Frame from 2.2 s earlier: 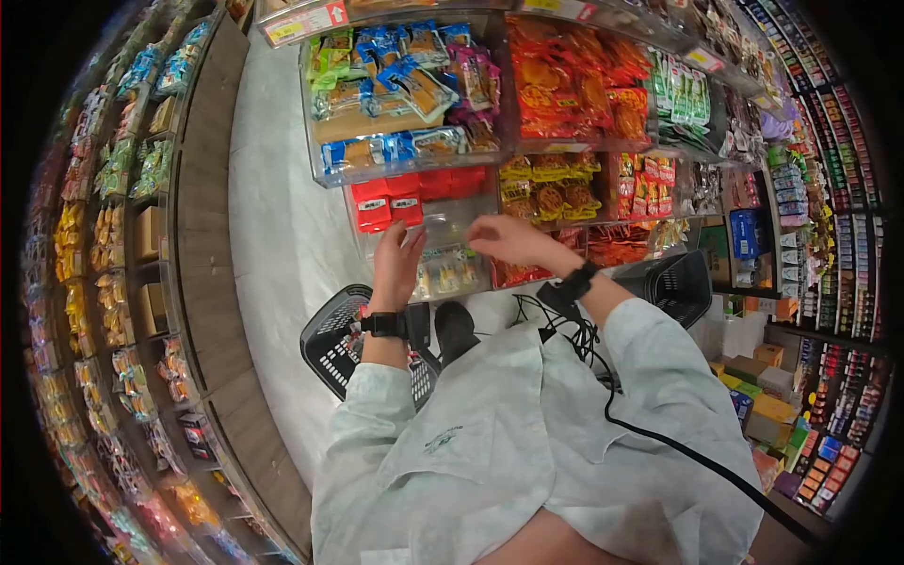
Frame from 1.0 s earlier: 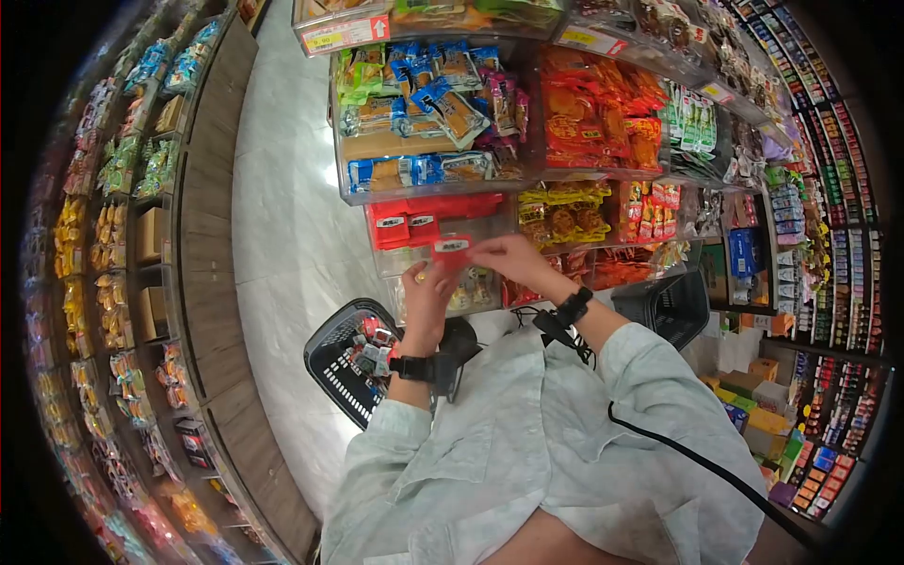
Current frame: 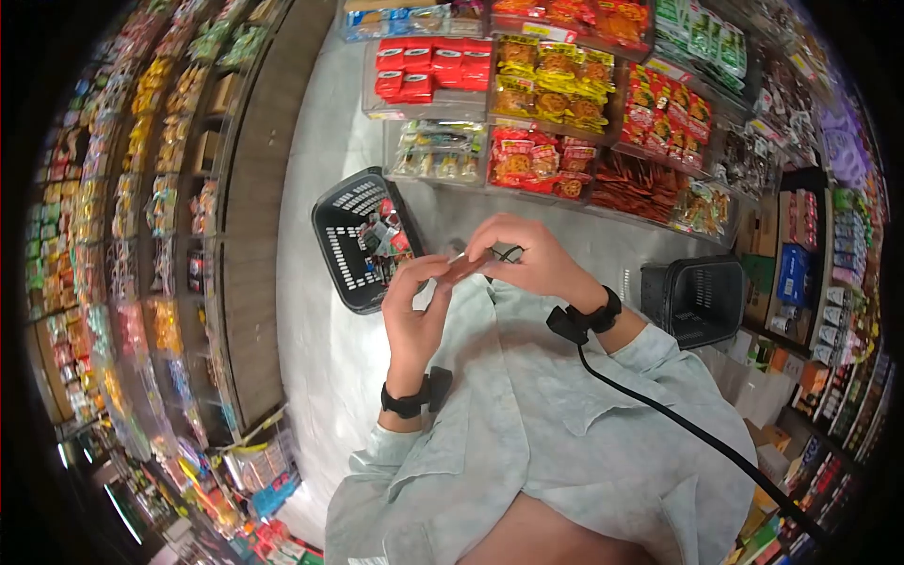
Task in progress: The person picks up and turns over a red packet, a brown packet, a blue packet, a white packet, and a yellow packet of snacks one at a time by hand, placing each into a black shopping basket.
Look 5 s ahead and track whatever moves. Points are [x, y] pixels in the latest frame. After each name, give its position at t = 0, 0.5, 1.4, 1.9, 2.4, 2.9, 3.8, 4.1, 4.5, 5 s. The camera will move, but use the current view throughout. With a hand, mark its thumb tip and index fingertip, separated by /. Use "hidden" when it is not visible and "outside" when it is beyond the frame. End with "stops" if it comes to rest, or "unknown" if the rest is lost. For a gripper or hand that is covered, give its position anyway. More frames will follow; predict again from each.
red snack packet with white label: [463, 264] [364, 310] [396, 239] stops
red snack packet with white label: [388, 83] [388, 83] [388, 83] [388, 83] [388, 83] [388, 83] [403, 92] [407, 98] [418, 114] [487, 207]
left hand: [445, 282]/[442, 269] [368, 322]/[361, 310] [306, 324]/[302, 313] [395, 284]/[390, 273] [430, 240]/[427, 228] [381, 105]/[387, 100] [376, 71]/[386, 71] [380, 71]/[390, 70] [382, 86]/[397, 82] [486, 191]/[491, 181]
right hand: [484, 269]/[477, 256] [383, 314]/[380, 296] [323, 319]/[319, 307] [463, 258]/[456, 245] [513, 214]/[507, 203] [480, 129]/[479, 122] [473, 105]/[478, 101] [473, 101]/[478, 97] [490, 106]/[489, 101] [518, 177]/[509, 175]

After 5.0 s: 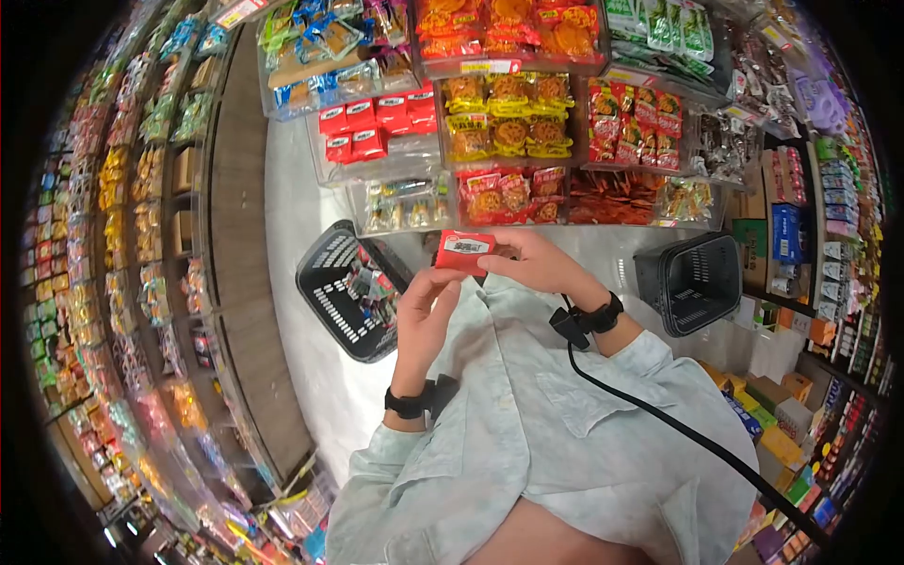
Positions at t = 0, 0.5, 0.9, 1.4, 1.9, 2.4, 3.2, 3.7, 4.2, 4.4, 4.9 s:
red snack packet with white label: [465, 251] [464, 302] [451, 310] [386, 293] stops
yellow lotus root snack packet: [468, 137] [468, 137] [468, 137] [468, 137] [468, 137] [468, 137] [468, 137] [468, 137] [473, 131] [500, 122] [682, 186]
left hand: [453, 287]/[457, 275] [463, 325]/[455, 318] [404, 372]/[402, 367] [302, 417]/[307, 409] [331, 425]/[335, 417] [431, 420]/[434, 409] [543, 342]/[546, 331] [473, 185]/[470, 174] [472, 156]/[470, 149] [494, 155]/[489, 143] [677, 256]/[691, 224]
right hand: [482, 263]/[474, 258] [487, 317]/[483, 309] [419, 365]/[414, 353] [319, 411]/[310, 391] [357, 434]/[360, 431] [484, 428]/[490, 423] [608, 358]/[607, 356] [604, 276]/[601, 267] [626, 246]/[622, 238] [641, 226]/[637, 218] [685, 198]/[668, 171]

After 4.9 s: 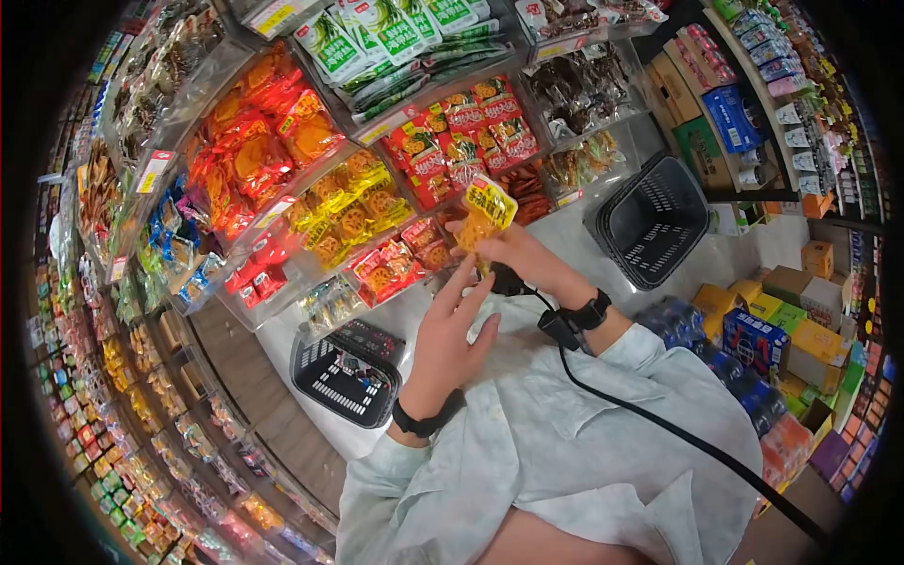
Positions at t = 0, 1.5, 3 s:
yellow lotus root snack packet: [483, 219] [454, 444] [380, 505]
left hand: [490, 317]/[490, 276] [454, 465]/[447, 447] [392, 519]/[379, 507]
right hand: [478, 243]/[461, 212] [466, 462]/[450, 450] [396, 522]/[381, 507]

